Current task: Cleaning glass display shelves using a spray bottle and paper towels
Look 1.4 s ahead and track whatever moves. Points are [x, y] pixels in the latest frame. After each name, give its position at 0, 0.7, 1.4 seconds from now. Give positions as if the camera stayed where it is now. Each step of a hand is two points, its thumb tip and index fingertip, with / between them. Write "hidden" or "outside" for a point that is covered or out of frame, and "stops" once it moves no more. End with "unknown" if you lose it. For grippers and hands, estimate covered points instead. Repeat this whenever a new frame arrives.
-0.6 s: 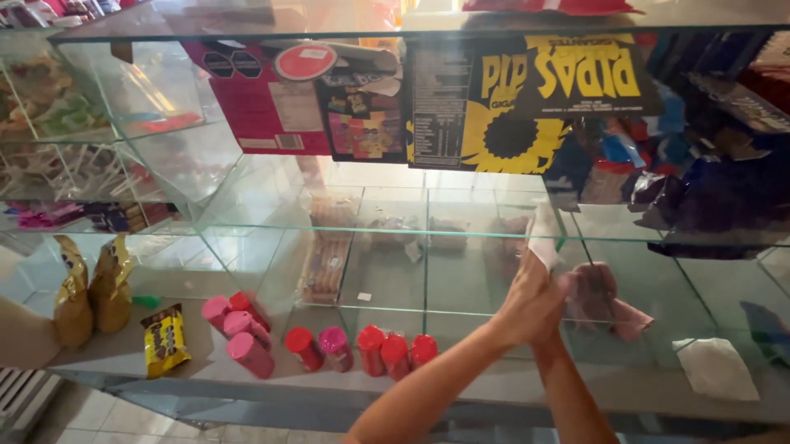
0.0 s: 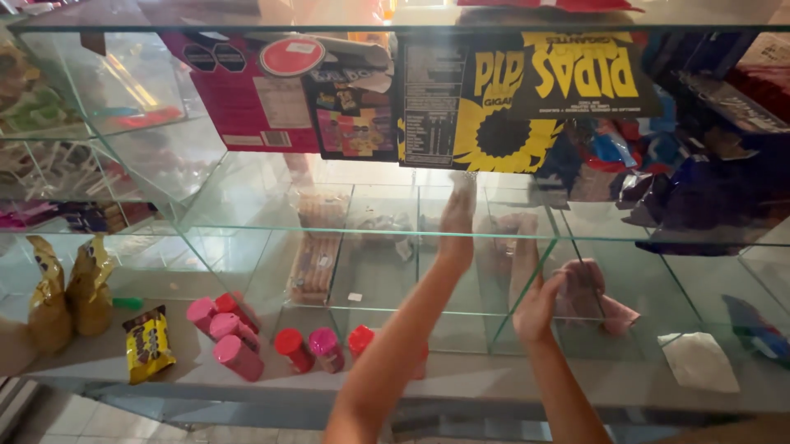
white paper towel wad: [462, 197] [508, 258] [468, 364]
left hand: [461, 200]/[465, 186] [512, 281]/[521, 264] [459, 374]/[464, 352]
right hand: [564, 272]/[533, 238] [555, 275]/[533, 255] [495, 401]/[495, 363]

